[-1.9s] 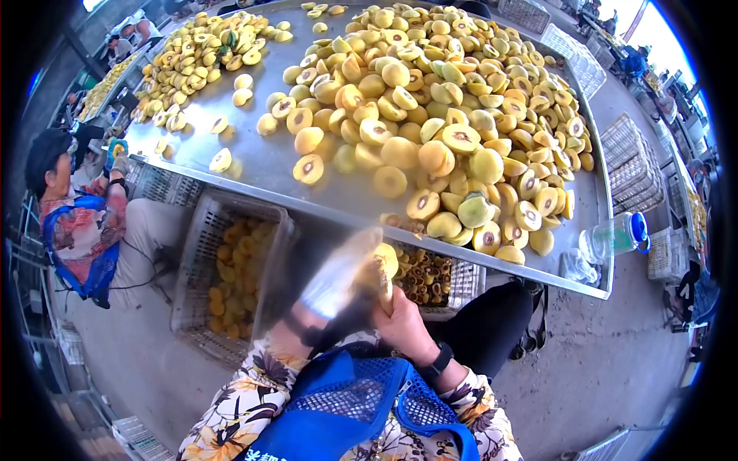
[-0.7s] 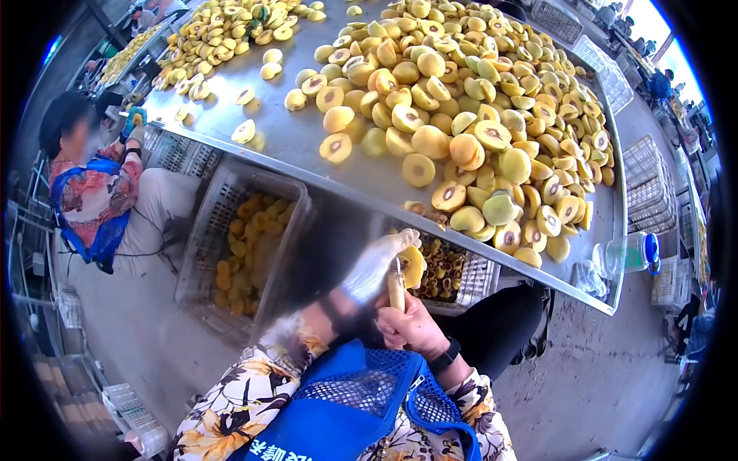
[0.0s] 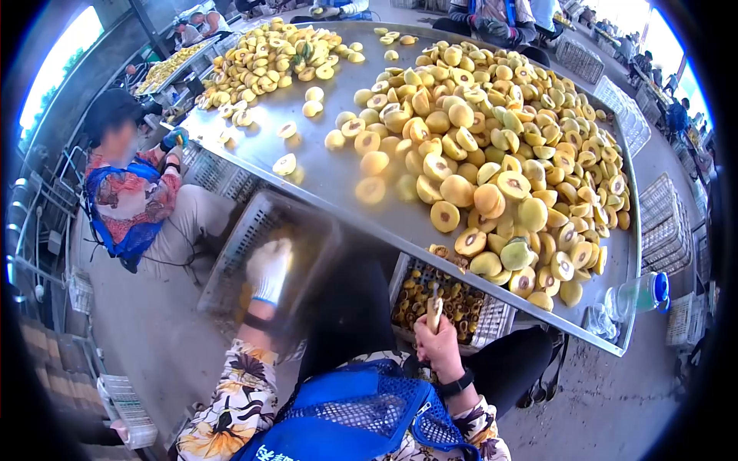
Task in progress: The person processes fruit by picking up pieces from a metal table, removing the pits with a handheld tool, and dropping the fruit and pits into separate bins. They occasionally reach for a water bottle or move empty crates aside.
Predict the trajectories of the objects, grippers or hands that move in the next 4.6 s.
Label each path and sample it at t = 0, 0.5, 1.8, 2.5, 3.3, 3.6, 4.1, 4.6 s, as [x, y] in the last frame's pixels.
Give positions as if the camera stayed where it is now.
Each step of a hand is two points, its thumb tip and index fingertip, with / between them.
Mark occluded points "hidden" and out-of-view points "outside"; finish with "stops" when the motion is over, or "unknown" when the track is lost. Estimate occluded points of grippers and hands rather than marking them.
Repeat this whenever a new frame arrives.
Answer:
wooden-handled pitting tool: [434, 311] [432, 315] [424, 314] [431, 318] [423, 321] [422, 327] [421, 327] [428, 323]
handful of yellow peach halves: [370, 190] hidden [420, 290] [433, 294] [433, 298] [436, 304] [434, 305] hidden
left hand: [281, 246]/[280, 250] [395, 196]/[385, 184] [409, 256]/[430, 272] [427, 256]/[446, 278] [434, 278]/[442, 282] [436, 286]/[444, 289] [433, 283]/[440, 282] [344, 232]/[333, 228]
right hand: [417, 324]/[420, 324] [418, 329]/[423, 325] [412, 328]/[426, 324] [419, 334]/[430, 328] [410, 336]/[418, 330] [409, 340]/[416, 332] [403, 349]/[403, 340] [417, 336]/[420, 333]

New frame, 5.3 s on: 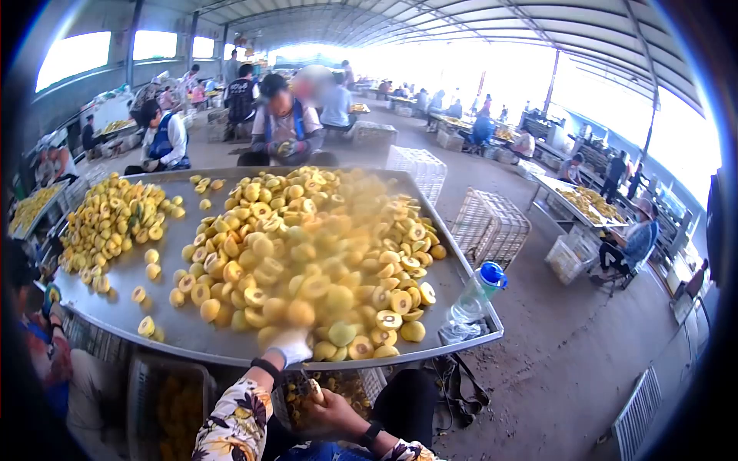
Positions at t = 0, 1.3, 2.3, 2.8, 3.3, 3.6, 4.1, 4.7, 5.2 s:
wooden-handled pitting tool: [315, 390] [314, 393] [300, 412] [301, 413] [296, 409] [300, 406] [321, 392] [315, 399] [314, 342]
handful of yellow peach halves: hidden [295, 380] [291, 391] [296, 390] [295, 390] [283, 383] [216, 387] hidden hidden
handful of yellow peach halves: hidden hidden hidden hidden hidden hidden hidden [285, 318] [285, 352]
left hand: [310, 347]/[308, 333] [283, 371]/[290, 364] [279, 372]/[287, 376] [287, 372]/[294, 370] [284, 371]/[295, 369] [278, 370]/[281, 363] [204, 371]/[212, 381] [306, 340]/[281, 322] [269, 337]/[287, 332]
right hand: [309, 403]/[308, 401] [312, 403]/[318, 391] [294, 423]/[295, 419] [295, 424]/[298, 421] [294, 431]/[289, 424] [299, 427]/[296, 423] [312, 404]/[314, 403] [310, 409]/[312, 402] [299, 345]/[302, 340]

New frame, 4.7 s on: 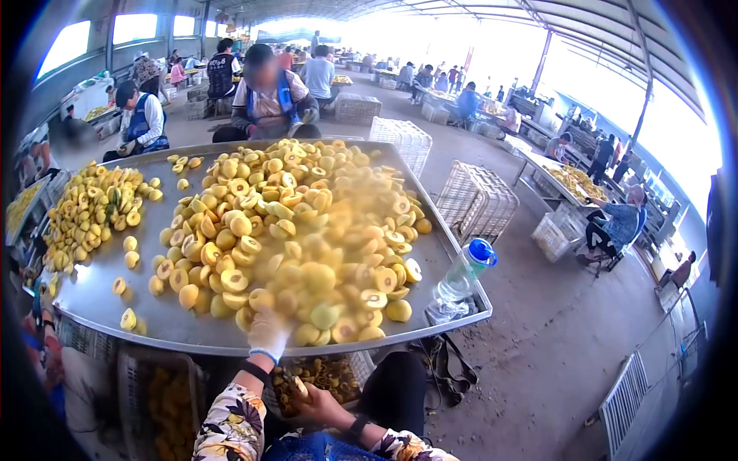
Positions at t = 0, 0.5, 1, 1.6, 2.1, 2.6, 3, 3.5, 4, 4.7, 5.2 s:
wooden-handled pitting tool: [300, 387] [295, 328] [278, 309] [273, 363] [266, 378] [273, 384] [274, 385] [270, 388] [274, 388] [281, 391] [282, 394]
handful of yellow peach halves: [265, 302] [264, 341] [257, 368] [256, 361] [247, 364] [261, 369] [262, 367] [260, 373] [264, 373] [272, 375] [277, 378]
left hand: [288, 324]/[261, 306] [246, 326]/[266, 320] [244, 349]/[264, 346] [232, 350]/[246, 343] [221, 350]/[240, 350] [252, 359]/[256, 356] [260, 367]/[251, 354] [244, 354]/[255, 358] [246, 356]/[261, 362] [259, 362]/[267, 364] [271, 366]/[276, 369]
right hand: [295, 399]/[297, 390] [279, 333]/[282, 326] [263, 321]/[276, 316] [260, 367]/[261, 354] [269, 392]/[274, 381] [280, 405]/[285, 395] [278, 402]/[285, 396] [279, 407]/[283, 397] [287, 402]/[290, 393] [292, 409]/[295, 399] [288, 412]/[291, 405]

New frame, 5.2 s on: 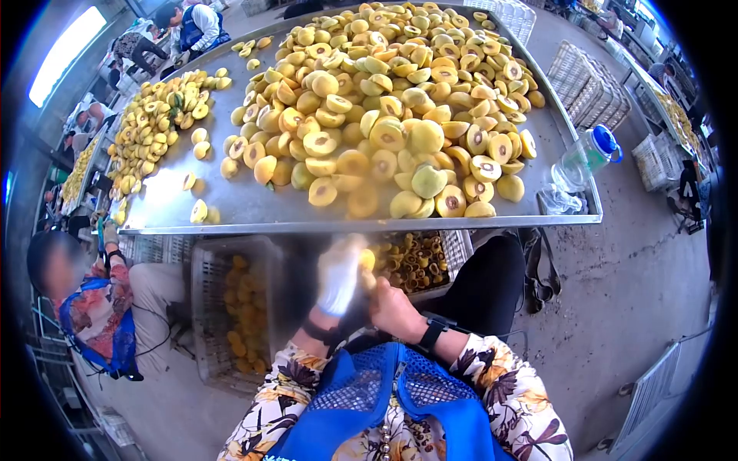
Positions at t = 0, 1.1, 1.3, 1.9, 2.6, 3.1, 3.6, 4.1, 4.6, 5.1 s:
wooden-handled pitting tool: [369, 280] [364, 288] [362, 293] [375, 283] [412, 257] [389, 249] [359, 281] [358, 296] [358, 282] [388, 270]
handful of yellow peach halves: [363, 202] [363, 202] [363, 202] [363, 202] [358, 187] [365, 261] [344, 266] [344, 271] [348, 257] hidden
left hand: [360, 245]/[365, 248] [355, 238]/[369, 242] [356, 238]/[366, 242] [249, 255]/[241, 261] [360, 193]/[358, 187] [343, 257]/[352, 240] [326, 252]/[337, 239] [327, 252]/[340, 248] [347, 252]/[330, 236] [251, 260]/[245, 260]
right hand: [373, 304]/[378, 295] [356, 317]/[358, 309] [356, 318]/[359, 314] [369, 300]/[374, 304] [394, 267]/[396, 263] [371, 259]/[369, 249] [356, 297]/[370, 294] [355, 309]/[361, 305] [364, 298]/[359, 308] [383, 283]/[389, 275]

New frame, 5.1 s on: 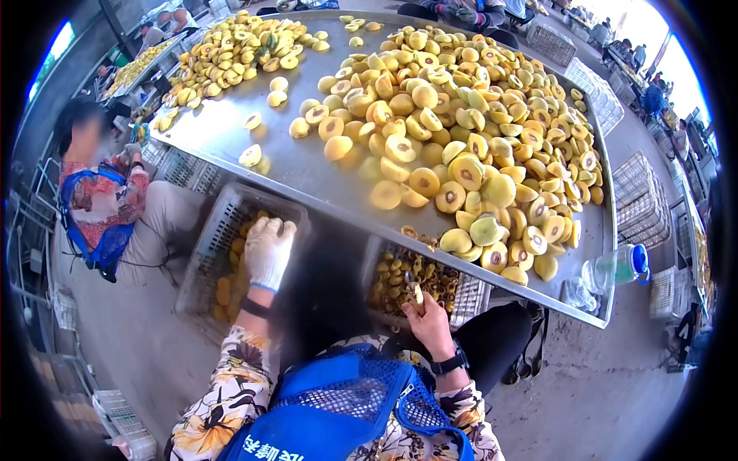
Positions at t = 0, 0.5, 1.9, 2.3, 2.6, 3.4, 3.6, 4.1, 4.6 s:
wooden-handled pitting tool: [416, 294] [409, 300] [408, 295] [410, 296] [405, 300] [402, 298] [397, 301] [397, 307] [387, 308]
handful of yellow peach halves: [385, 195] [385, 192] [397, 277] [406, 274] [404, 279] [402, 277] [397, 282] [398, 281] [390, 282]
left hand: [292, 228]/[285, 226] [407, 204]/[397, 189] [386, 258]/[399, 255] [401, 263]/[406, 259] [405, 269]/[407, 261] [398, 264]/[404, 263] [397, 265]/[402, 268] [400, 257]/[409, 263] [395, 257]/[403, 265]
right hand: [407, 304]/[415, 299] [399, 307]/[406, 297] [400, 311]/[414, 311] [404, 316]/[416, 314] [399, 324]/[410, 317] [397, 325]/[407, 317] [394, 328]/[405, 321] [389, 323]/[391, 320] [377, 324]/[380, 318]

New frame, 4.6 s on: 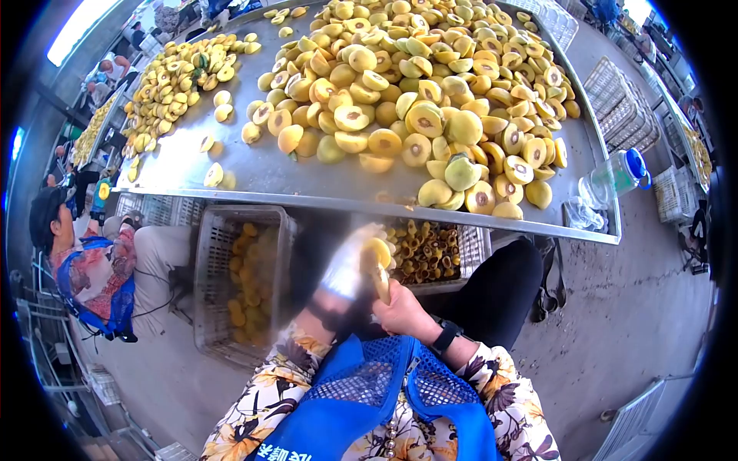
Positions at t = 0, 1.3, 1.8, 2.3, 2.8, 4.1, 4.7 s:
wooden-handled pitting tool: [382, 282] [384, 277] [405, 267] [420, 267] [412, 213] [385, 253] [378, 269]
handful of yellow peach halves: [376, 255] [380, 247] [269, 262] hidden hidden hidden hidden
handful of yellow peach halves: [384, 143] [384, 143] [384, 143] [383, 146] [386, 213] [370, 227] [371, 244]
left hand: [370, 228]/[382, 234] [368, 228]/[382, 222] [258, 241]/[261, 249] [390, 158]/[380, 158] [386, 250]/[382, 223] [347, 215]/[359, 207] [356, 215]/[368, 219]
right hand: [376, 301]/[377, 294] [375, 303]/[375, 295] [396, 286]/[401, 283] [410, 284]/[413, 280] [396, 222]/[394, 224] [384, 269]/[395, 265] [383, 292]/[390, 282]

